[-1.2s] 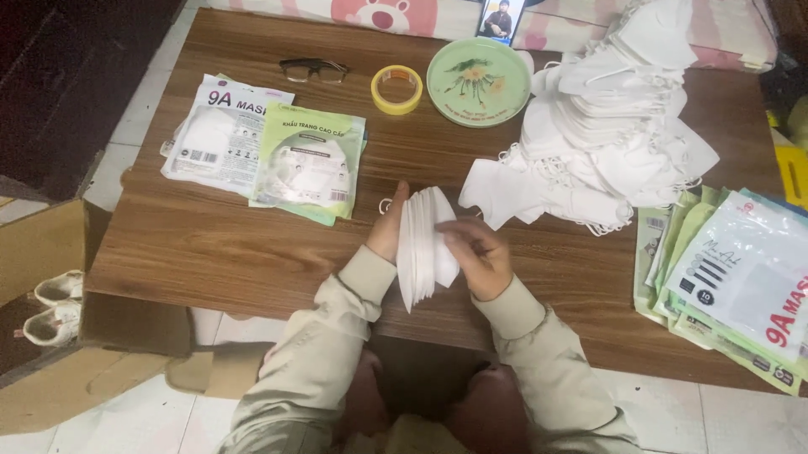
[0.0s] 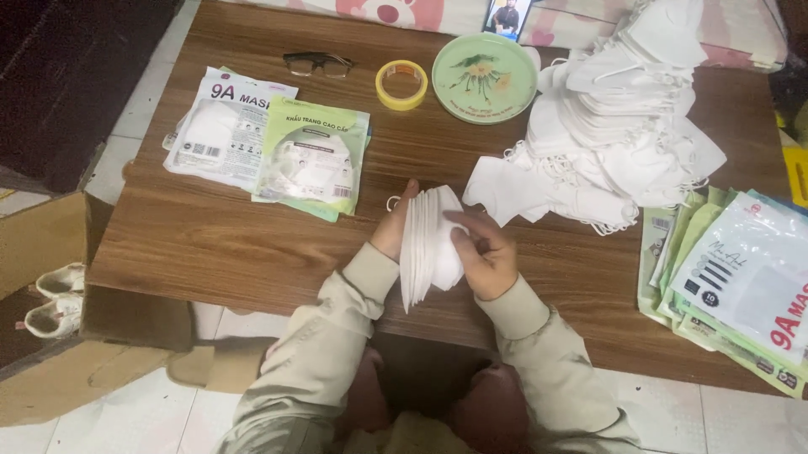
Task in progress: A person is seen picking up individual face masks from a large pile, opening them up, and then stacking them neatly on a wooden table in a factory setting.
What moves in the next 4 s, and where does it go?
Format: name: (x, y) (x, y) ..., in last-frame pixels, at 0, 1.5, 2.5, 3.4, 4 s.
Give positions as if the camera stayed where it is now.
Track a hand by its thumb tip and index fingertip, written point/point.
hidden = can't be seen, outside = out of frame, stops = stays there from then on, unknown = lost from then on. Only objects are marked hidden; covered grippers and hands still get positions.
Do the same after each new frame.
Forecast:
left hand: (421, 181)/(437, 199) (412, 183)/(427, 199) (413, 187)/(414, 199) (411, 190)/(412, 200) (415, 183)/(419, 203)
right hand: (453, 228)/(448, 214) (447, 236)/(439, 220) (444, 237)/(445, 215) (440, 239)/(437, 215) (438, 238)/(432, 218)

